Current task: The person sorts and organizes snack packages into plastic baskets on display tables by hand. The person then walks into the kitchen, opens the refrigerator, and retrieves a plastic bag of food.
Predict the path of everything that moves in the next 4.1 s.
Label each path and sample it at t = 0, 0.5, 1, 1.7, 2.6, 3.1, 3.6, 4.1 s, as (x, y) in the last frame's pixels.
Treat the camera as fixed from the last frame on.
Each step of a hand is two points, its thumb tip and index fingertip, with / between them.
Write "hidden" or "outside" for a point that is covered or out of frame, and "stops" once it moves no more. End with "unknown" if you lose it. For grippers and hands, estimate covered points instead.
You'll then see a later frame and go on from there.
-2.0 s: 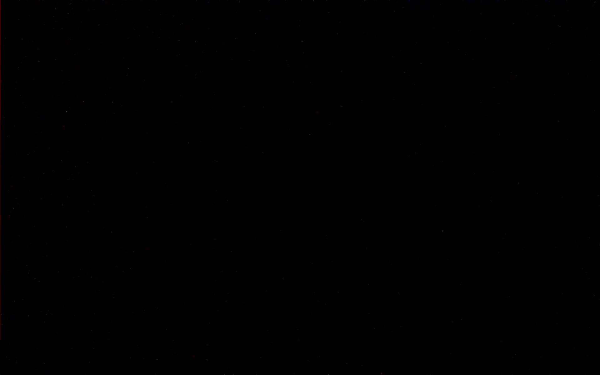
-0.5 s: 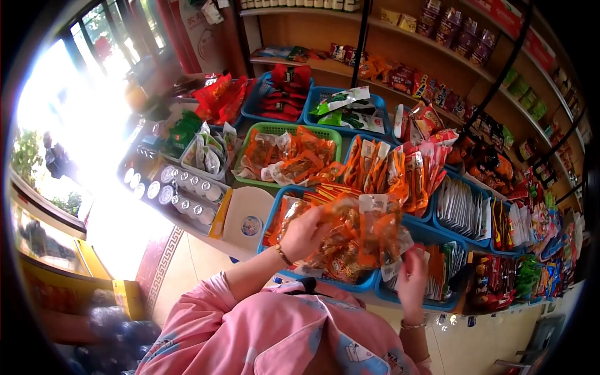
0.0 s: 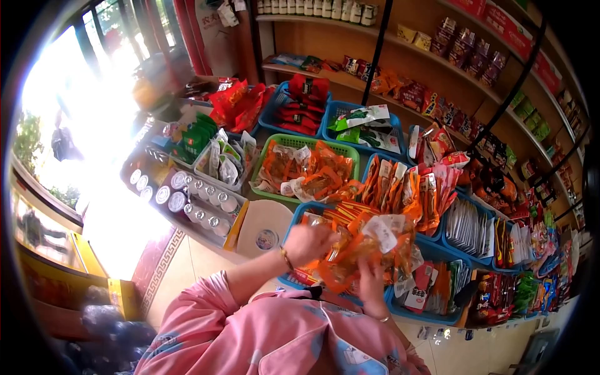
small orange snack packet: (323, 228) (300, 164) (278, 137) (271, 158) (271, 158) (271, 158) (271, 158) hidden
small orange snack packet: (345, 193) (345, 193) (345, 193) (345, 193) (345, 193) (348, 191) (346, 191) (290, 150)
orange snack packet with white label: (366, 248) (359, 267) stops
left hand: (335, 235)/(330, 231) (309, 186)/(305, 176) (278, 145)/(270, 141) (289, 185)/(289, 176) (293, 177)/(300, 161) (332, 198)/(335, 186) (332, 201)/(336, 187) (293, 159)/(290, 153)
right hand: (361, 257)/(355, 257) (362, 268)/(355, 274) (362, 271)/(356, 273) (361, 271)/(357, 269) (361, 270)/(357, 273) stops

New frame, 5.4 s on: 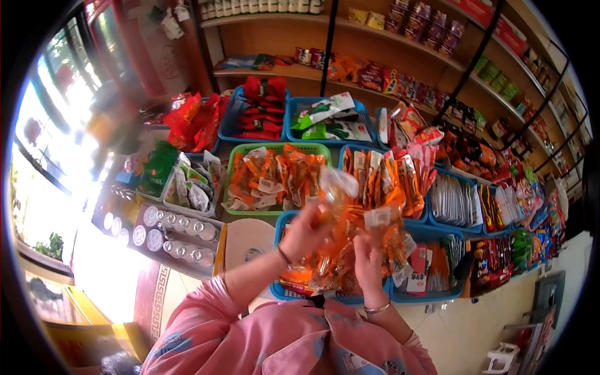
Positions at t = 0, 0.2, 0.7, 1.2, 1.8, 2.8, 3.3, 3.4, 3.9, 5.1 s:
orange snack packet with white label: (332, 202) (296, 161) (294, 169) (296, 166) (296, 166) (296, 166) hidden hidden hidden hidden
orange snack packet with white label: (380, 230) (380, 230) (395, 243) (393, 250) (296, 214) (309, 182) (309, 182) (309, 182) (309, 182) hidden
orange and clear snack packet: hidden hidden (388, 230) (388, 230) (381, 232) (390, 222) (280, 180) (281, 173) (285, 175) (276, 177)
left hand: (330, 225)/(328, 204) (299, 180)/(293, 165) (294, 187)/(283, 167) (352, 260)/(353, 250) (300, 203)/(299, 197) (344, 237)/(338, 214) (278, 172)/(266, 162) (277, 168)/(263, 155) (297, 187)/(290, 163) (269, 207)/(278, 203)
right hand: (357, 241)/(353, 239) (358, 261)/(355, 258) (392, 263)/(403, 253) (397, 251)/(393, 246) (399, 230)/(407, 223) (390, 235)/(397, 236) (367, 250)/(384, 228) (368, 249)/(384, 228) (388, 232)/(384, 226) (356, 268)/(352, 266)

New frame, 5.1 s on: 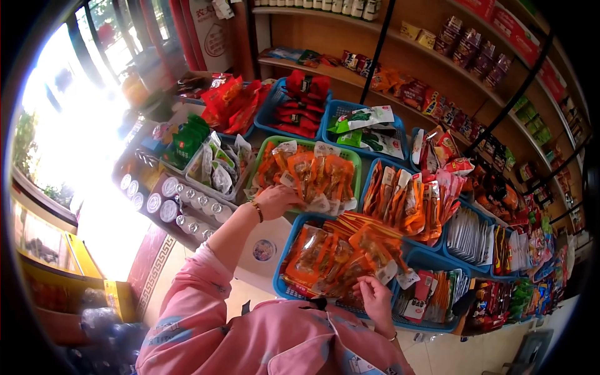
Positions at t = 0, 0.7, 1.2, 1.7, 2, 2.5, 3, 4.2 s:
orange and clear snack packet: (374, 253) (374, 253) (374, 253) (374, 253) (374, 253) (374, 253) (376, 254) (368, 274)
long orange snack packet: (298, 200) (302, 207) (310, 197) stops
left hand: (292, 204)/(301, 202) (303, 209)/(304, 195) (304, 198)/(308, 190) (299, 198)/(305, 182) (303, 212)/(306, 183) (282, 203)/(301, 191) (304, 255)/(304, 239) (344, 290)/(349, 265)
right hand: (363, 282)/(359, 279) (357, 284)/(354, 281) (355, 282)/(353, 279) (360, 283)/(356, 280) (359, 282)/(357, 279) (359, 282)/(358, 279) (387, 270)/(399, 258) (364, 291)/(365, 284)

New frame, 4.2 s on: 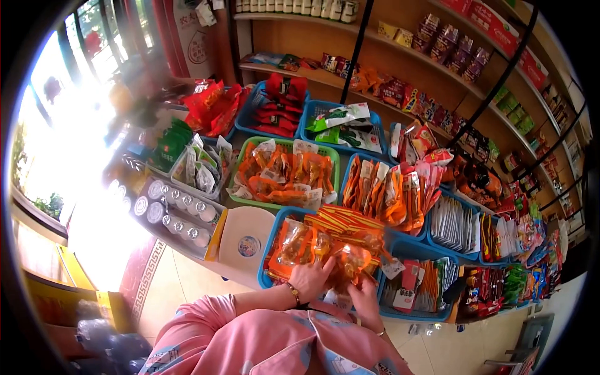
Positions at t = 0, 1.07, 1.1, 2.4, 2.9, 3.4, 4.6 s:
orange and clear snack packet: (352, 264) (348, 250) (346, 247) (312, 161) stops
orange chicken snack packet: (321, 253) (323, 245) (321, 242) (294, 158) (294, 158) (287, 162) (287, 162)
small orange snack packet: (386, 261) (386, 261) (386, 261) (386, 261) (386, 261) (391, 254) (302, 176)
orange chicken snack packet: hidden (289, 242) (289, 242) (289, 242) (289, 242) (323, 256) (284, 236)
left hand: (328, 282)/(331, 256) (329, 262)/(334, 256) (328, 259)/(332, 252) (291, 172)/(303, 155) (303, 165)/(303, 146) (321, 268)/(315, 256) (287, 250)/(278, 230)
right hand: (348, 281)/(349, 275) (347, 267)/(345, 264) (341, 268)/(341, 265) (335, 274)/(332, 274) (374, 271)/(376, 269) (385, 251)/(392, 248) (311, 181)/(308, 179)

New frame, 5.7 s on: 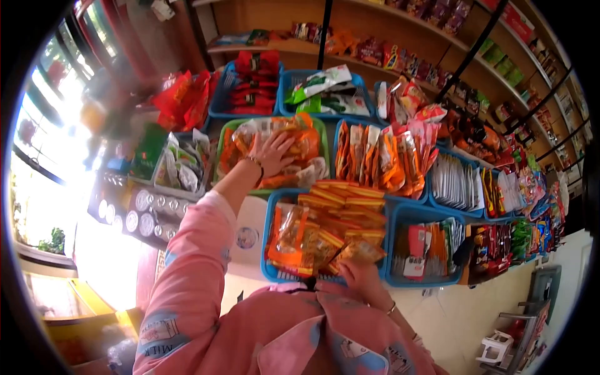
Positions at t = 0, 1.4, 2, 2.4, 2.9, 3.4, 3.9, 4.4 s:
orange and clear snack packet: (288, 234) (288, 234) (288, 234) (289, 227) (290, 223) (261, 122) (299, 119) (292, 118)
left hand: (291, 161)/(290, 140) (283, 157)/(297, 142) (285, 158)/(295, 139) (298, 240)/(284, 208) (299, 243)/(280, 206) (264, 146)/(249, 106) (289, 127)/(300, 109) (287, 129)/(293, 111)
right hand: (343, 267)/(342, 264) (332, 268)/(332, 266) (341, 267)/(341, 264) (333, 271)/(331, 267) (327, 275)/(324, 271) (324, 274)/(323, 269) stops

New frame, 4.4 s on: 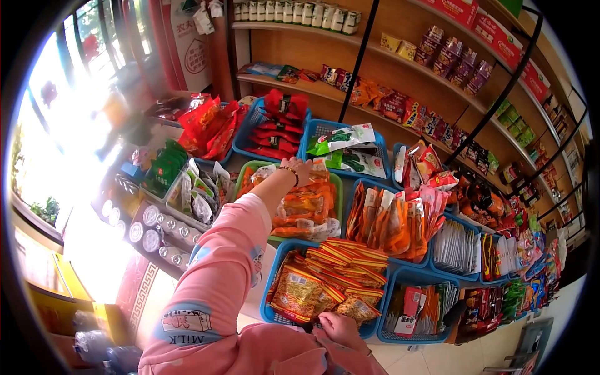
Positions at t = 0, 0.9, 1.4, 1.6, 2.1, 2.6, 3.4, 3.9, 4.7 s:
yellow snack packet with striped edges: (357, 310) (357, 310) (343, 312) (337, 315) (345, 316) (350, 314) (350, 314) (346, 317) (354, 316)
left hand: (307, 182)/(315, 164) (295, 223)/(296, 205) (251, 286)/(253, 270) (272, 292)/(274, 276) (310, 314)/(313, 282) (298, 318)/(312, 295) (302, 319)/(302, 290) (299, 320)/(300, 291) (336, 322)/(351, 300)
right hand: (321, 319)/(320, 316) (325, 323)/(325, 318) (348, 312)/(362, 291) (337, 319)/(346, 298) (342, 313)/(356, 286) (348, 282)/(363, 260) (345, 266)/(354, 250) (343, 305)/(355, 285) (457, 306)/(473, 308)

